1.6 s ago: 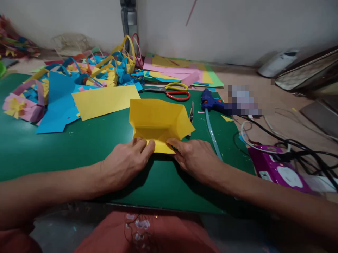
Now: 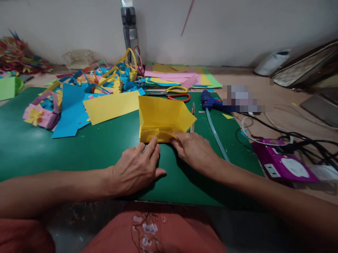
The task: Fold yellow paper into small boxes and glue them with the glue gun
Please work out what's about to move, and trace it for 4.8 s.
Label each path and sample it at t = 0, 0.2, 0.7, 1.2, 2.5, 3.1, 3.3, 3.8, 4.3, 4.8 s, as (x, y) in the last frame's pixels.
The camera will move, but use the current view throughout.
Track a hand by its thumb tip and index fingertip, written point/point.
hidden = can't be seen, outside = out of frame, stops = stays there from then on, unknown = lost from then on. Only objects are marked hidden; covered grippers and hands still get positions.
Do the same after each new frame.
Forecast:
folded yellow paper box: (164, 121) (164, 120) (166, 123) (164, 125) (165, 125) (168, 119) (170, 116) (168, 117) (168, 122) (168, 122)
left hand: (163, 169)/(158, 147) (164, 170)/(159, 148) (170, 169)/(164, 143) (173, 165)/(166, 143) (152, 151)/(155, 152) (158, 161)/(163, 150) (140, 138)/(145, 139) (147, 127)/(145, 124) unknown
right hand: (173, 139)/(171, 141) (173, 141)/(173, 141) (181, 148)/(179, 146) (190, 150)/(178, 145) (200, 150)/(183, 151) (171, 143)/(167, 148) (167, 139)/(163, 140) (167, 142)/(164, 148) (162, 143)/(158, 142) (161, 147)/(156, 143)

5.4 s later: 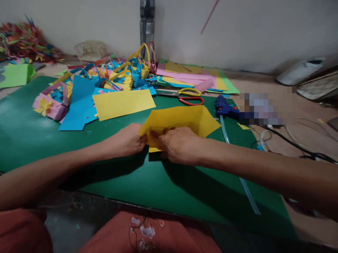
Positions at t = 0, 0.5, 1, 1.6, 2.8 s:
left hand: (144, 137)/(148, 140) (144, 138)/(149, 139) (144, 138)/(152, 139) (144, 138)/(150, 139) (180, 194)/(168, 152)
right hand: (162, 154)/(158, 141) (165, 147)/(162, 145) (169, 140)/(166, 141) (171, 141)/(166, 141) unknown

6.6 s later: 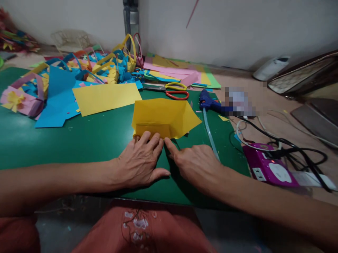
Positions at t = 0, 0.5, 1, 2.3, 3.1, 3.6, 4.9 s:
left hand: (173, 174)/(163, 141) (172, 170)/(163, 141) (173, 171)/(163, 143) (174, 169)/(167, 145) (171, 162)/(169, 144) (170, 162)/(162, 147) (156, 172)/(147, 149)
right hand: (179, 155)/(166, 140) (174, 154)/(166, 141) (174, 150)/(174, 143) (179, 160)/(175, 157) (185, 159)/(173, 150) (188, 161)/(181, 158) (176, 149)/(168, 144)

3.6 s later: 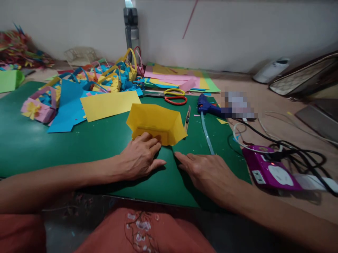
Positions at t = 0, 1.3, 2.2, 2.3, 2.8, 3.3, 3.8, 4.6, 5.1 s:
folded yellow paper box: (156, 124) (160, 127) (161, 111) (164, 111) (178, 110) (180, 112) (172, 94) (157, 118) (152, 118)
left hand: (167, 164)/(160, 149) (154, 173)/(146, 151) (153, 124)/(155, 127) (154, 116)/(156, 120) (176, 123)/(175, 123) (181, 116)/(178, 121) (169, 120)/(174, 122) (159, 141)/(159, 134) (156, 137)/(156, 138)
right hand: (186, 164)/(179, 161) (173, 152)/(166, 147) (182, 130)/(176, 131) (187, 125)/(183, 124) (186, 127)/(189, 136) (191, 126)/(192, 136) (187, 131)/(189, 138) (177, 142)/(170, 138) (179, 142)/(159, 134)

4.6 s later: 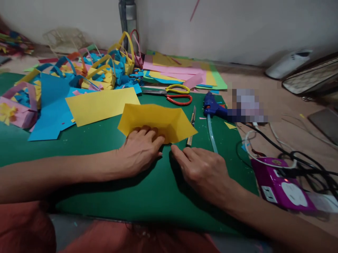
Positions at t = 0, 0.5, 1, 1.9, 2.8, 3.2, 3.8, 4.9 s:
folded yellow paper box: (157, 123) (151, 122) (156, 124) (162, 128) (164, 134) (159, 137) (158, 146) (158, 144)
left hand: (160, 150)/(159, 140) (155, 145)/(156, 145) (154, 143)/(154, 139) (158, 159)/(149, 151) (162, 184)/(155, 166) (158, 167)/(168, 151) (154, 172)/(156, 171) (153, 172)/(157, 168)
right hand: (180, 155)/(172, 148) (183, 158)/(160, 146) (182, 151)/(172, 146) (184, 154)/(179, 149) (164, 155)/(160, 149) (168, 168)/(168, 179) (175, 178)/(165, 169) (178, 180)/(169, 164)

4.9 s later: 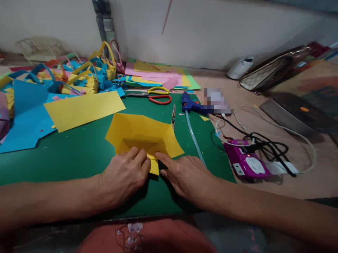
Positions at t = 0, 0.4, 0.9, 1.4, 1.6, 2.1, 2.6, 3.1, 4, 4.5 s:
folded yellow paper box: (144, 139) (148, 140) (150, 141) (148, 141) (147, 141) (146, 143) (142, 139) (141, 138) (144, 136) (142, 135)
left hand: (141, 165)/(145, 162) (142, 164)/(144, 162) (142, 165)/(143, 164) (142, 165)/(144, 163) (141, 167)/(144, 167) (139, 168)/(142, 167) (140, 160)/(142, 161) (140, 155)/(141, 156) (141, 152)/(142, 153) (142, 150)/(142, 151)
right hand: (165, 169)/(156, 157) (168, 168)/(160, 157) (169, 170)/(161, 163) (167, 172)/(158, 165) (167, 173)/(158, 167) (162, 176)/(157, 172) (161, 176)/(155, 170) (161, 175)/(157, 173) (166, 179)/(157, 164) (169, 180)/(155, 163)

